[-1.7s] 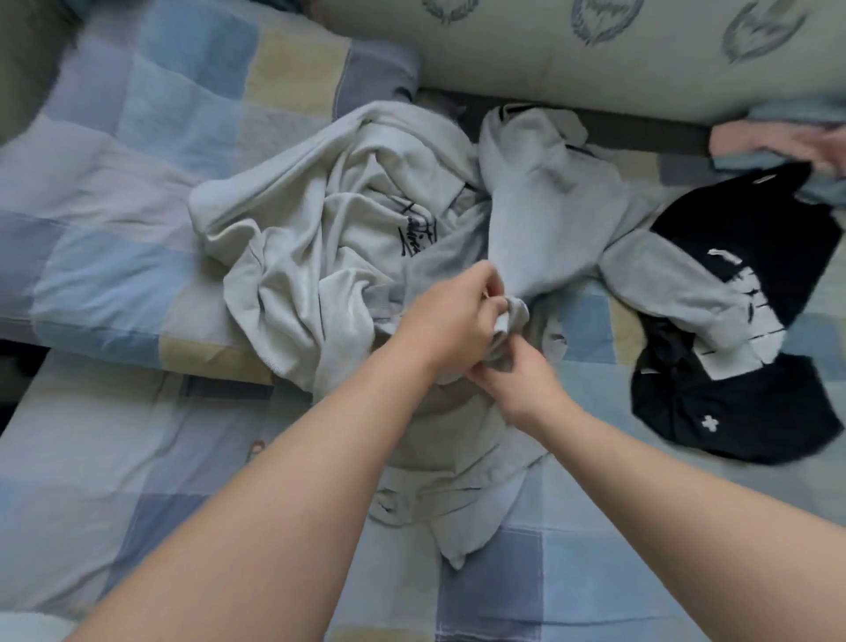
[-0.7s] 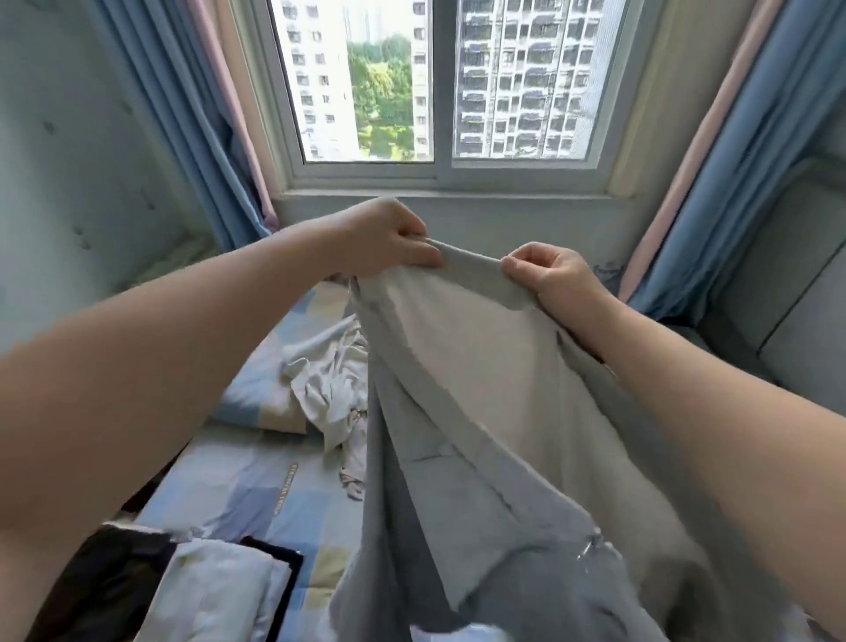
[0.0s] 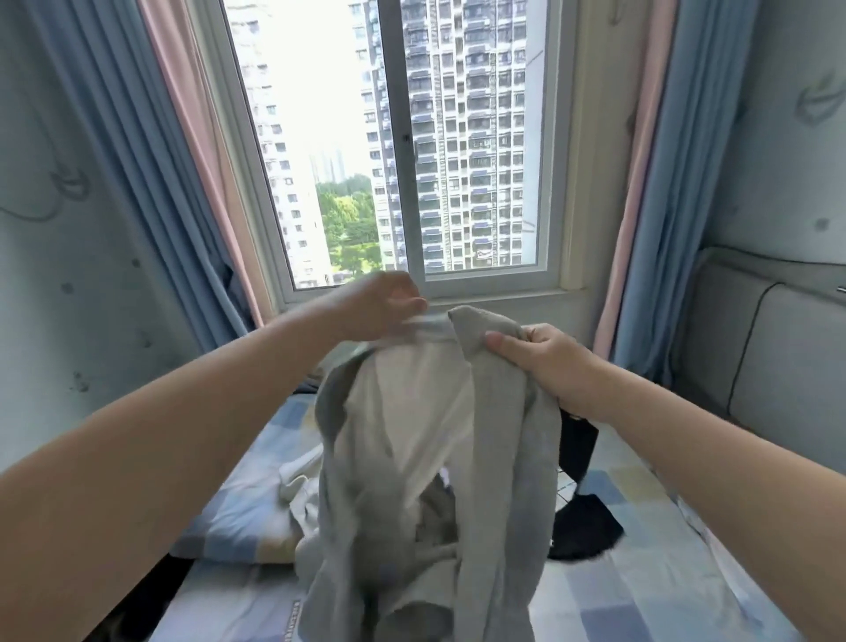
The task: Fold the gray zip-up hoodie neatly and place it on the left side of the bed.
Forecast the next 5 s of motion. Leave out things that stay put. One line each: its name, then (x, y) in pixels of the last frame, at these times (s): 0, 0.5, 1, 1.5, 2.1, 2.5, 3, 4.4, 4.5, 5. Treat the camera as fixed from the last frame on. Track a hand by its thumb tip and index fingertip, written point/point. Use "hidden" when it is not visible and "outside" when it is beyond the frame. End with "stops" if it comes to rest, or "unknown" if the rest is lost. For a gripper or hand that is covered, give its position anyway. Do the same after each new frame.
gray zip-up hoodie: (436, 477) (588, 552) (551, 581) (645, 584) (604, 581) (679, 598) (606, 541) (395, 595) (378, 600) outside
left hand: (427, 296)/(418, 304) (534, 354)/(545, 375) (491, 380)/(497, 383) (568, 455)/(552, 478) (637, 411)/(615, 419) (593, 490)/(595, 511) (635, 404)/(643, 402) (418, 483)/(416, 485) (401, 472)/(404, 474) (395, 555)/(394, 559)
right hand: (485, 339)/(480, 363) (559, 419)/(575, 416) (620, 485)/(616, 511) (614, 409)/(625, 442) (655, 463)/(650, 482) (708, 439)/(694, 443) (646, 503)/(635, 451) (416, 574)/(408, 563) (416, 567)/(415, 578) (402, 541)/(406, 540)

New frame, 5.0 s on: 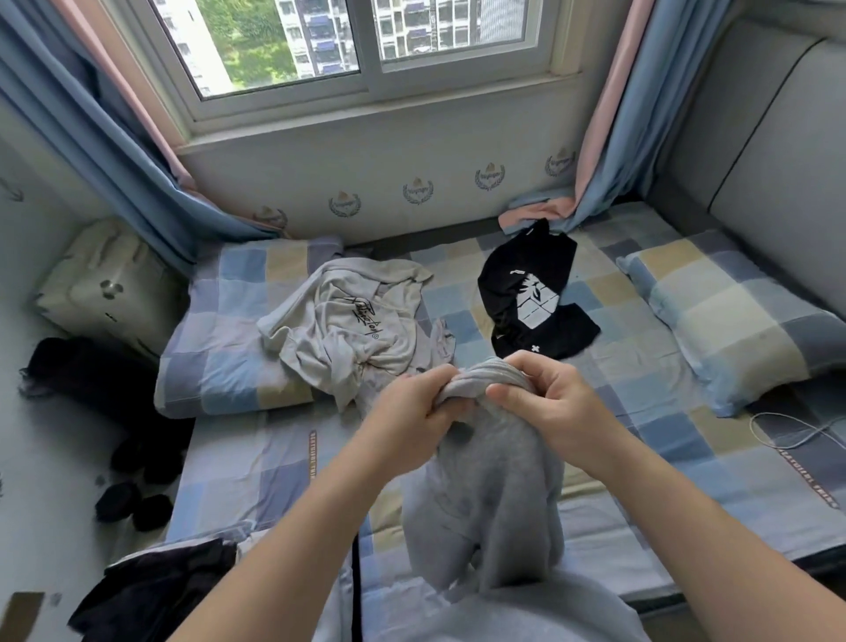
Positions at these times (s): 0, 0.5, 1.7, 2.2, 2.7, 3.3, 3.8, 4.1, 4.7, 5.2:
gray zip-up hoodie: (482, 477) (454, 435) (491, 471) (477, 450) (508, 500) (494, 465) (484, 457) (560, 469) outside outside
left hand: (465, 400)/(466, 404) (391, 297)/(391, 267) (465, 394)/(463, 393) (426, 385)/(442, 378) (510, 390)/(496, 410) (452, 323)/(458, 335) (415, 354)/(405, 341) (428, 306)/(422, 322) outside/(804, 408) (774, 451)/(694, 459)
right hand: (486, 388)/(483, 385) (472, 401)/(478, 413) (472, 366)/(473, 363) (546, 324)/(539, 336) (498, 432)/(483, 427) (538, 324)/(546, 335) (522, 315)/(513, 328) (612, 285)/(599, 291) outside outside

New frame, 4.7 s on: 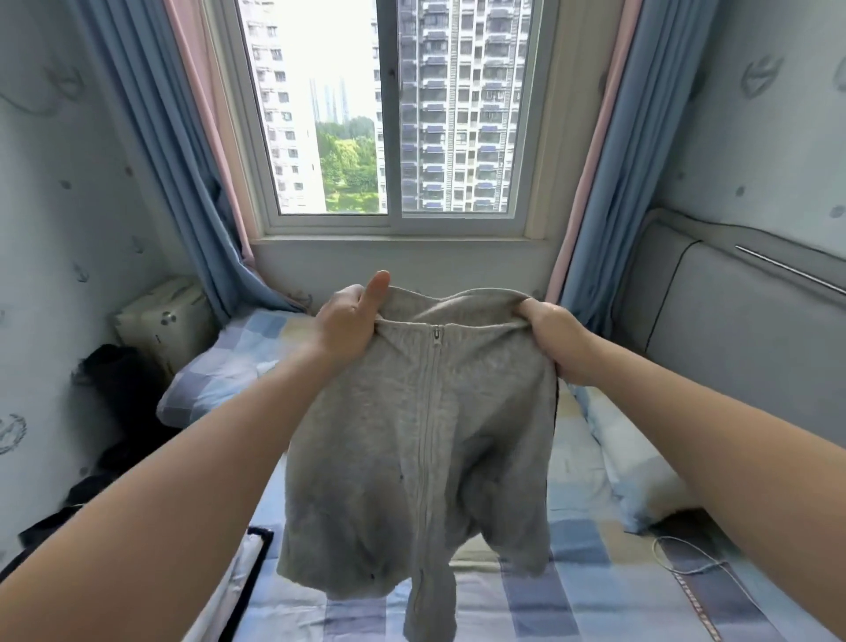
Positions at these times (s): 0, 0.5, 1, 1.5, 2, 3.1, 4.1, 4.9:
gray zip-up hoodie: (423, 443) (472, 462) (435, 410) (419, 457) (419, 457) (430, 522) (410, 549) (410, 551)
left hand: (387, 268)/(375, 313) (371, 333)/(349, 337) (387, 333)/(365, 339) (405, 422)/(399, 415) (398, 551)/(393, 534) (358, 632)/(347, 633) outside/(345, 628) outside
right hand: (504, 302)/(489, 327) (542, 336)/(552, 336) (488, 329)/(493, 339) (442, 423)/(454, 409) (465, 529)/(470, 506) (521, 628)/(519, 624) outside/(412, 633) (424, 621)/(421, 618)

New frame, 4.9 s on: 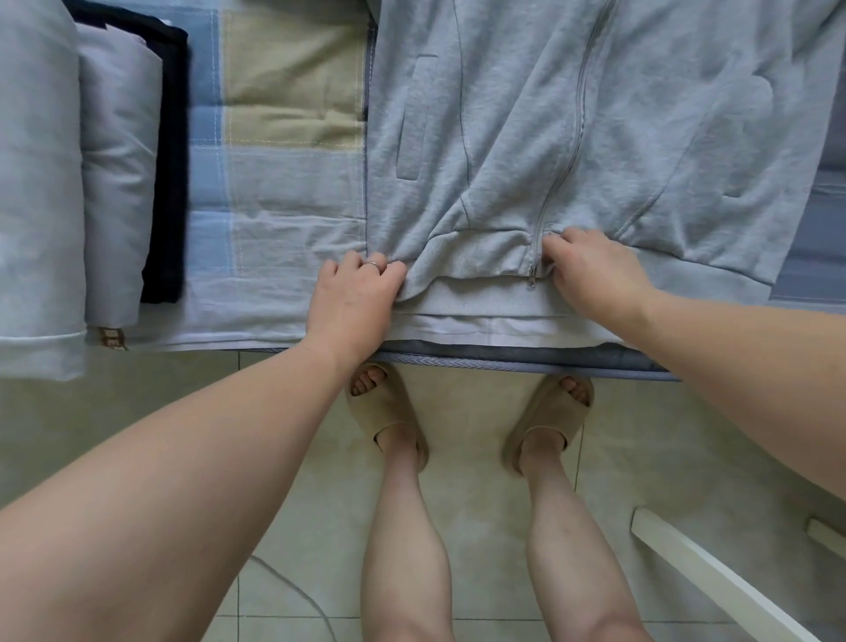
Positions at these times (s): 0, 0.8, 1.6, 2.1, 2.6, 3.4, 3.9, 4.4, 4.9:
gray zip-up hoodie: (575, 126) (590, 139) (566, 151) (561, 126) (588, 50) (560, 28) outside outside outside
left hand: (362, 306)/(380, 289) (448, 333)/(437, 313) (665, 310)/(663, 302) (700, 308)/(700, 298) (784, 288)/(760, 274) outside outside outside outside
right hand: (567, 261)/(559, 254) (599, 328)/(590, 304) (795, 309)/(789, 294) (777, 284)/(780, 295) outside outside outside outside outside

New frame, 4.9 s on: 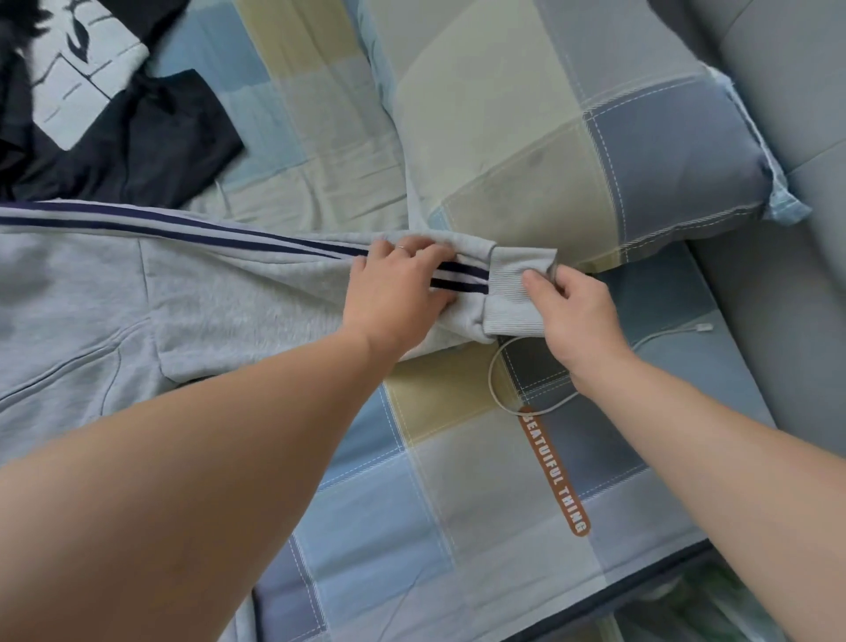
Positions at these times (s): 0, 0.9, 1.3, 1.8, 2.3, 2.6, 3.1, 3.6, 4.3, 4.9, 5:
gray zip-up hoodie: (119, 318) (56, 285) (55, 279) (62, 284) (87, 263) (107, 300) (23, 423) (23, 423) outside outside outside
left hand: (446, 282)/(451, 250) (474, 223)/(457, 219) (459, 165)/(481, 166) (496, 160)/(498, 182) (485, 135)/(483, 130) (517, 206)/(503, 174) (368, 297)/(362, 238) outside outside outside outside
right hand: (526, 272)/(517, 281) (548, 228)/(536, 250) (541, 251)/(518, 196) (605, 191)/(601, 205) (584, 159)/(607, 121) (584, 177)/(603, 153) (437, 332)/(434, 244) outside outside outside outside

